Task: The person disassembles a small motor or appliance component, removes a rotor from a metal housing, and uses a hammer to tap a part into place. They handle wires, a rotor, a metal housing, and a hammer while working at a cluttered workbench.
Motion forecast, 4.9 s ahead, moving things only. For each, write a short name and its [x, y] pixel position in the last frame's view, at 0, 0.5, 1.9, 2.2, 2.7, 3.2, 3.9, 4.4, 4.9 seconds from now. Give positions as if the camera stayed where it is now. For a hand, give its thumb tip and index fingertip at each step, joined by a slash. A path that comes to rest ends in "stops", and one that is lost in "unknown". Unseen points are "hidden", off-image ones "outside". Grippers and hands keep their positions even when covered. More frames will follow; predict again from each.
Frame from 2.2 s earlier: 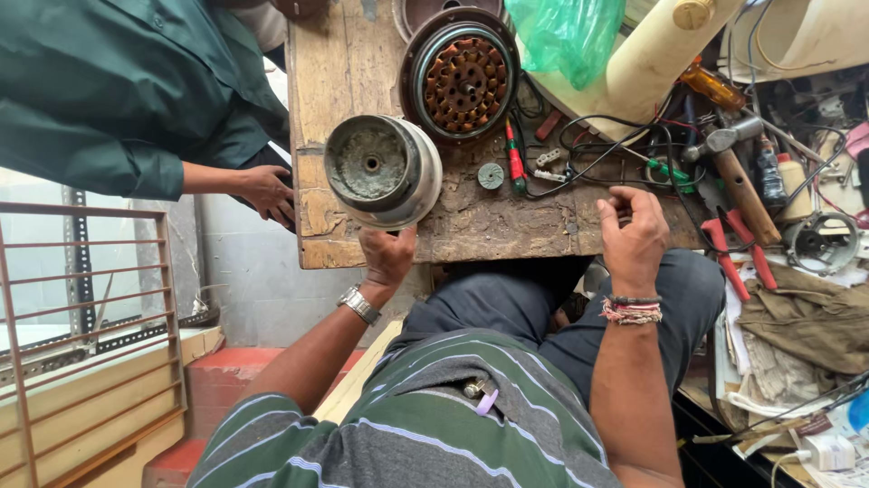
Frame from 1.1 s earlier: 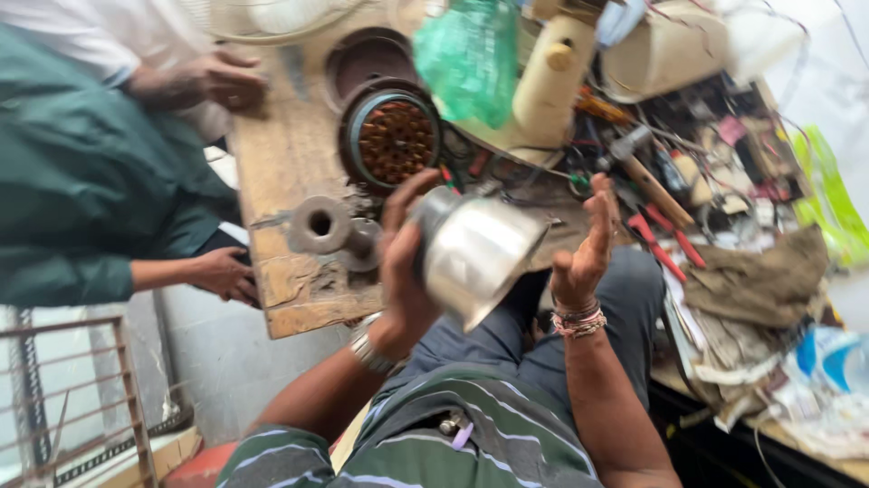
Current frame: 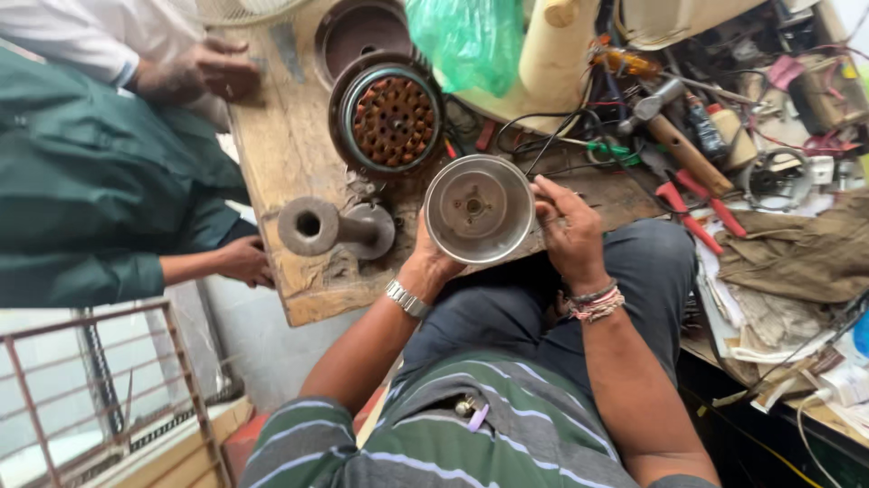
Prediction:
steel mixer jar with black base: [478, 209] [464, 208] [485, 171] [487, 179] [496, 173] [534, 167] [529, 173] [576, 164] [479, 215]
flanged hollow metal stand: [338, 228] [338, 228] [338, 228] [338, 228] [338, 228] [323, 227] [369, 256] [434, 196] hidden
left hand: [429, 175]/[469, 169] [426, 170]/[460, 170] [477, 214]/[423, 150] [482, 220]/[446, 163] [469, 241]/[429, 191] [336, 237]/[275, 233] [403, 245]/[391, 246] [469, 197]/[460, 178] [481, 247]/[474, 198]
right hand: [527, 199]/[528, 172] [510, 199]/[508, 185] [526, 192]/[515, 186] [534, 189]/[515, 183] [553, 188]/[540, 182] [580, 174]/[561, 170] [577, 173]/[554, 169] [602, 183]/[587, 173] [543, 222]/[506, 227]

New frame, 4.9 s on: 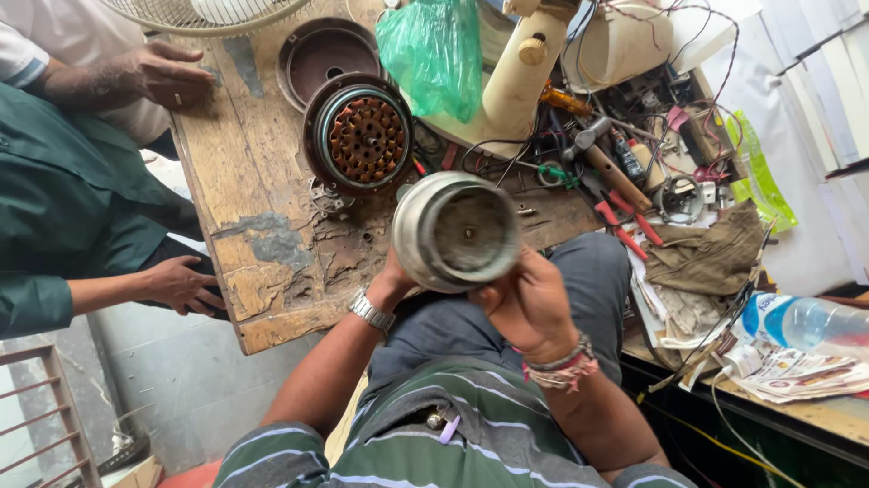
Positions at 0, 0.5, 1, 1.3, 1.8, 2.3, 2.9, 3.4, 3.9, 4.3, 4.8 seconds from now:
steel mixer jar with black base: [455, 232] [409, 238] [476, 241] stops
left hand: [456, 262]/[449, 216] [405, 268]/[392, 215] [465, 291]/[441, 168] [531, 304]/[549, 189] [543, 304]/[563, 184] [562, 306]/[580, 175] [480, 286]/[481, 215] [490, 293]/[493, 217] [493, 293]/[498, 219] [497, 287]/[503, 210] [343, 196]/[263, 125]
right hand: [519, 235]/[485, 240] [508, 254]/[484, 245] [500, 231]/[501, 222] [500, 231]/[503, 221] [502, 230]/[509, 217] [498, 232]/[505, 218] [651, 133]/[641, 129] [652, 139]/[660, 133] [662, 144]/[674, 136] [711, 124]/[714, 112] [543, 220]/[552, 214]

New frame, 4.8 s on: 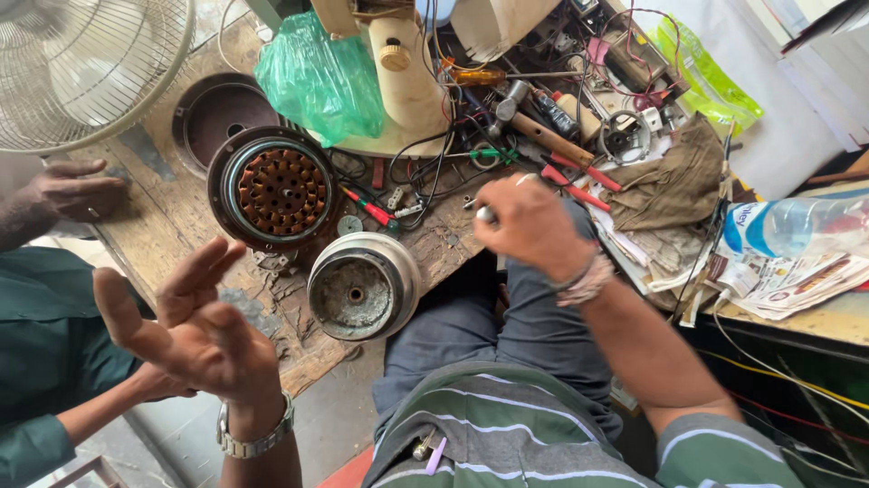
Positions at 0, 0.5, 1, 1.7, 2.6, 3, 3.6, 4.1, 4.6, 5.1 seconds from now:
steel punch rod: [486, 214] [453, 243] [438, 270] [418, 305] [408, 310] [411, 313] [411, 305] [362, 292] [182, 248] [325, 247]
ball-peen hammer with wooden handle: [542, 131] [542, 131] [542, 131] [542, 131] [523, 117] [541, 117] [586, 196] [536, 189] [545, 143] [522, 157]
left hand: [222, 303]/[116, 265] [328, 301]/[316, 284] [436, 333]/[426, 310] [417, 322]/[414, 297] [401, 321]/[404, 297] [402, 321]/[404, 299] [397, 318]/[403, 299] [369, 309]/[371, 299] [220, 280]/[198, 234] [352, 279]/[343, 248]
right hand: [478, 216]/[484, 206] [473, 242]/[480, 237] [464, 288]/[474, 282] [551, 232]/[558, 223] [539, 125]/[541, 119] [527, 124]/[538, 99] [552, 186]/[558, 164] [507, 196]/[512, 191] [545, 211]/[550, 176] [550, 229]/[568, 163]

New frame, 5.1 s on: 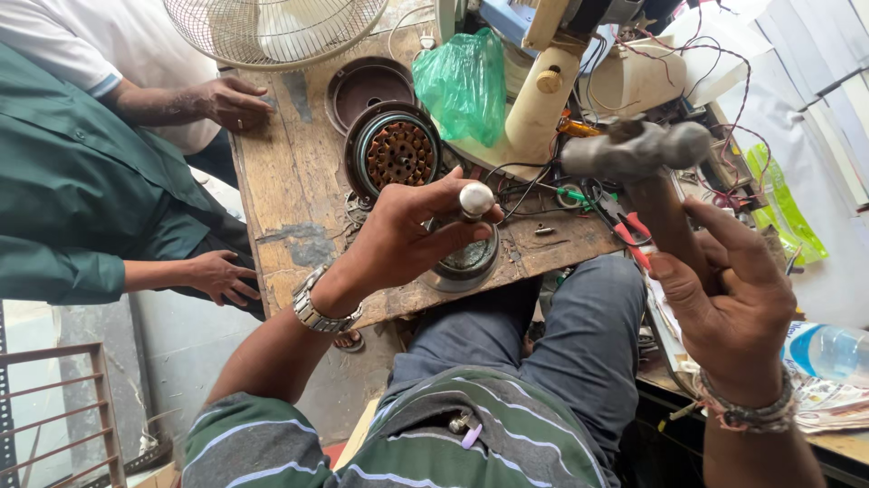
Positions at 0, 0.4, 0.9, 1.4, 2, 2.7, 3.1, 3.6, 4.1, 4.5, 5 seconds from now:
steel mixer jar with black base: [462, 256] [462, 256] [462, 256] [462, 256] [462, 256] [462, 256] [462, 256] [462, 256] [466, 253] [390, 226] [405, 227]
flanged hollow metal stand: hidden hidden hidden hidden hidden hidden hidden hidden hidden [479, 254] [491, 268]
steel punch rod: [475, 202] [474, 195] [473, 193] [469, 193] [468, 207] [465, 209] [439, 228] [404, 250] [428, 280] [326, 266] [347, 256]
ball-peen hammer with wooden handle: [656, 197] [739, 150] [802, 8] outside [550, 196] [576, 155] [635, 146] [620, 246] [659, 236] stops
left hand: [483, 236]/[490, 209] [482, 227]/[492, 190] [477, 224]/[482, 197] [476, 225]/[482, 196] [482, 237]/[485, 208] [473, 240]/[472, 219] [461, 245]/[462, 221] [452, 274]/[424, 175] [477, 297]/[446, 189] [407, 257]/[301, 170] [419, 257]/[327, 175]
right hand: [658, 262]/[695, 214] [721, 245]/[785, 164] [679, 240]/[671, 137] [674, 261]/[665, 164] [593, 267]/[569, 173] [588, 290]/[569, 205] [682, 227]/[690, 147] [637, 257]/[614, 247] [444, 298]/[444, 258] [464, 249]/[464, 253] [484, 244]/[487, 256]

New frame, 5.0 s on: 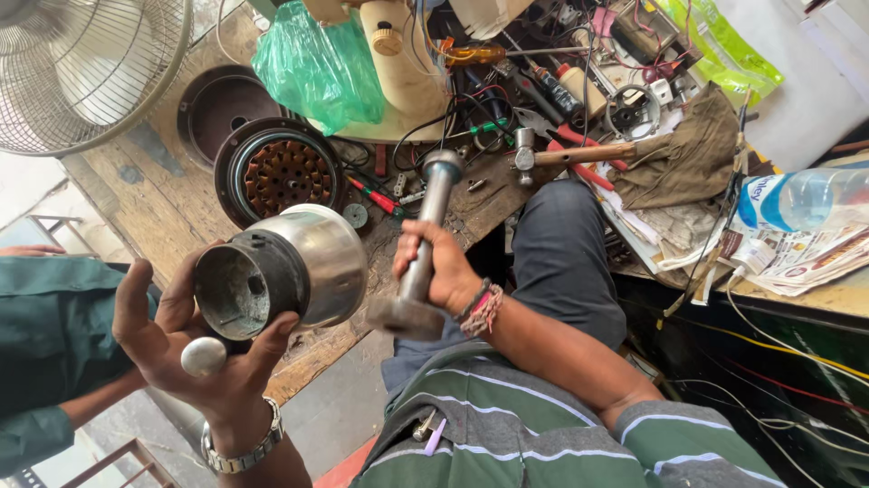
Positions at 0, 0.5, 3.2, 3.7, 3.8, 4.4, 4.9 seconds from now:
steel mixer jar with black base: [282, 272] [288, 266] hidden hidden hidden [357, 320] [357, 320]
flanged hollow metal stand: [425, 244] [397, 264] hidden hidden hidden [392, 269] hidden
steel punch rod: [205, 357] [200, 374] hidden hidden hidden hidden [300, 328]
small dark parts box: hidden hidden hidden hidden hidden [746, 352] [514, 232]
left hand: [290, 316]/[143, 275] [320, 316]/[138, 261] unknown
right hand: [407, 223]/[416, 233] [366, 273]/[356, 238] unknown

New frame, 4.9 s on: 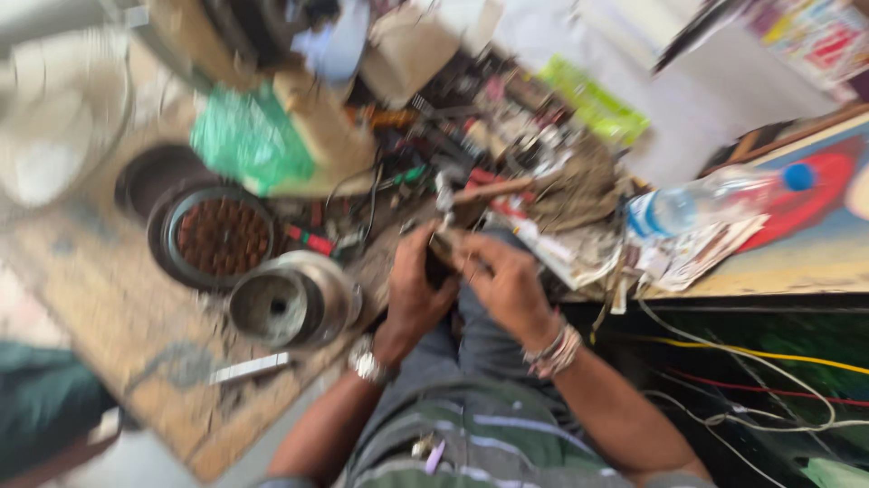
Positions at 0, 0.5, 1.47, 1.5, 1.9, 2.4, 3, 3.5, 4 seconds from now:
small dark parts box: [445, 252] [448, 262] [444, 258] [444, 259] [435, 256] [436, 256] [433, 262] [426, 260] [430, 272]
small clear plastic packet: hidden hidden [460, 232] [460, 232] [456, 220] [464, 227] [470, 243] [456, 255] [455, 269]
left hand: [451, 277]/[431, 226] [449, 285]/[439, 230] [449, 279]/[432, 228] [449, 280]/[432, 229] [447, 273]/[440, 232] [451, 277]/[449, 241] [449, 283]/[448, 247] [425, 291]/[436, 254] [427, 305]/[440, 267]
right hand: [459, 265]/[460, 251] [464, 261]/[459, 251] [460, 250]/[455, 233] [459, 250]/[455, 231] [463, 236]/[458, 219] [485, 240]/[474, 223] [472, 234]/[459, 228] [447, 250]/[433, 254] [448, 271]/[435, 268]

